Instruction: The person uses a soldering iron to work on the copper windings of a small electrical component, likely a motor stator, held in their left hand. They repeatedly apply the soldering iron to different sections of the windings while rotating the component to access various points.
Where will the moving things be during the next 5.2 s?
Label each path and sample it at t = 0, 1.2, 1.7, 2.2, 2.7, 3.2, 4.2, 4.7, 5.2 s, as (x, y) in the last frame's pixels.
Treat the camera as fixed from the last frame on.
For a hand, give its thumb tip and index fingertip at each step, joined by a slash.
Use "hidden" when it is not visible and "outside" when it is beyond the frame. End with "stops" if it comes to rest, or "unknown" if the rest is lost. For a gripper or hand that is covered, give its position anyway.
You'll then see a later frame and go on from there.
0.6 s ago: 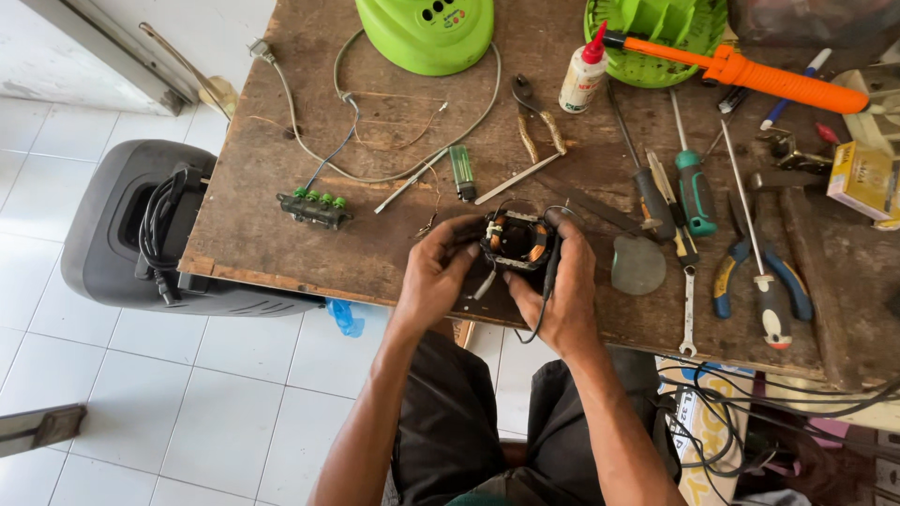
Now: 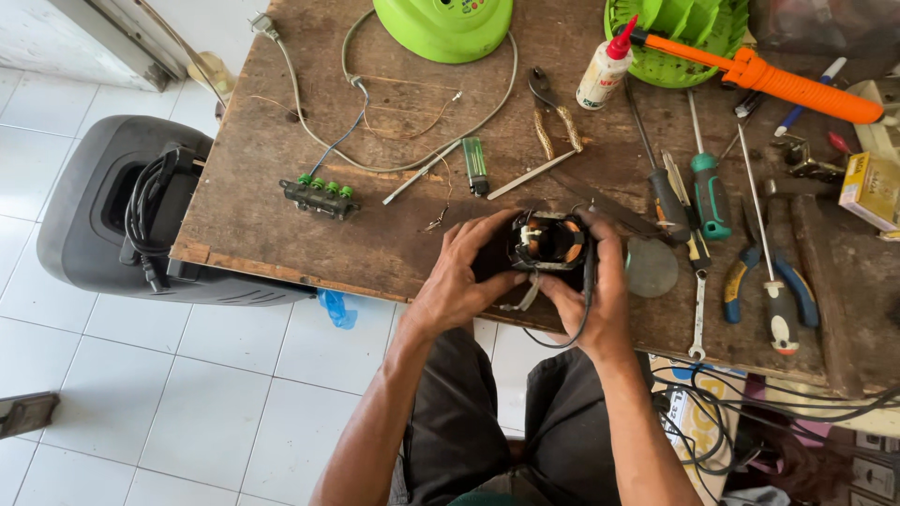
motor stator with copper windings: (548, 242) (544, 234) (541, 240) (544, 245) (544, 244) (523, 220) (553, 222) (556, 225) (535, 225)
black pen-shaped probe with cable: (589, 268) (598, 267) (599, 271) (599, 272) (599, 271) (600, 276) (605, 260) (605, 263) (584, 256)
left hand: (521, 283)/(516, 213) (547, 281)/(510, 214) (544, 292)/(502, 232) (548, 298)/(506, 244) (546, 296)/(504, 239) (502, 239)/(488, 200) (516, 214)/(514, 186) (534, 224)/(527, 219) (513, 229)/(503, 218)
right hand: (531, 273)/(578, 215) (559, 259)/(591, 209) (561, 260)/(584, 213) (560, 270)/(583, 217) (559, 270)/(580, 220) (551, 273)/(582, 223) (558, 239)/(582, 203) (553, 244)/(577, 206) (542, 245)/(558, 209)

